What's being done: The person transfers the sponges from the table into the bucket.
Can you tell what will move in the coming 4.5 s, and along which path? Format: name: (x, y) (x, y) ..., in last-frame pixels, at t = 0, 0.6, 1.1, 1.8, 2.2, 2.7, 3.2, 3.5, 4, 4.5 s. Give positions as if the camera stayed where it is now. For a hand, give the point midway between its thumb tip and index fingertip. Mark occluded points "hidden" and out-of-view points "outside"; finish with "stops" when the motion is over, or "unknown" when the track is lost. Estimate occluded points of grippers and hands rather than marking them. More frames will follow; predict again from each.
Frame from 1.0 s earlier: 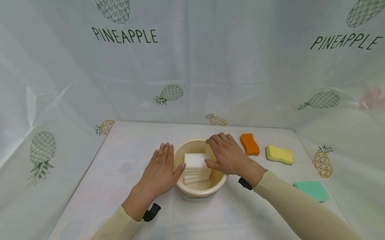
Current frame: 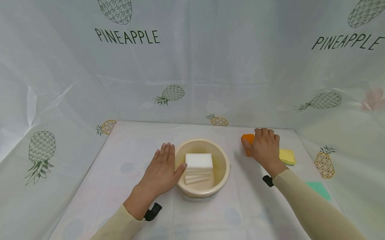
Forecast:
orange sponge: (248, 143) (250, 143) (250, 143) (249, 144) (247, 142) (244, 139) (237, 136) (223, 145) (207, 165) (201, 173)
right hand: (254, 140) (257, 153) (258, 155) (259, 155) (257, 151) (258, 144) (252, 141) (238, 148) (220, 166) (212, 174)

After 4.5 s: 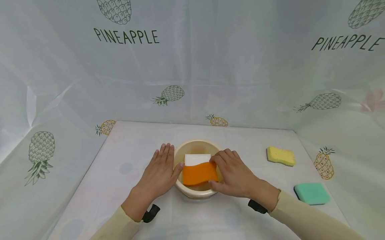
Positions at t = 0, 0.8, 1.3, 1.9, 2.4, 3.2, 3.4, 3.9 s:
orange sponge: (200, 173) (201, 185) stops
right hand: (211, 174) (213, 173) (222, 159) (261, 143) (288, 153) (293, 160) stops

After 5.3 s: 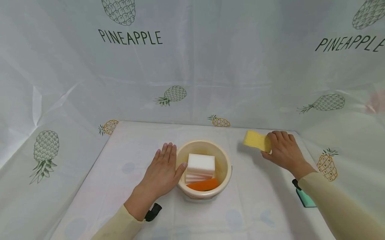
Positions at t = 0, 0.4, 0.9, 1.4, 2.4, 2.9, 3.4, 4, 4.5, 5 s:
yellow sponge: (257, 141) (246, 137) (230, 136) (214, 151) (202, 172) (200, 177) stops
right hand: (271, 146) (259, 142) (243, 142) (224, 156) (210, 175) (212, 174) (224, 157) (257, 156) (305, 172) (323, 188)

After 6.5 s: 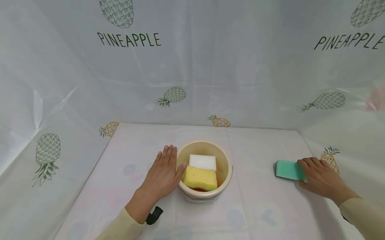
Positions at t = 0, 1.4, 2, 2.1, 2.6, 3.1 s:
green sponge: (291, 171) (251, 146) (226, 140) (220, 143) (205, 154) (202, 156)
right hand: (301, 174) (265, 148) (240, 143) (234, 146) (215, 156) (213, 157)

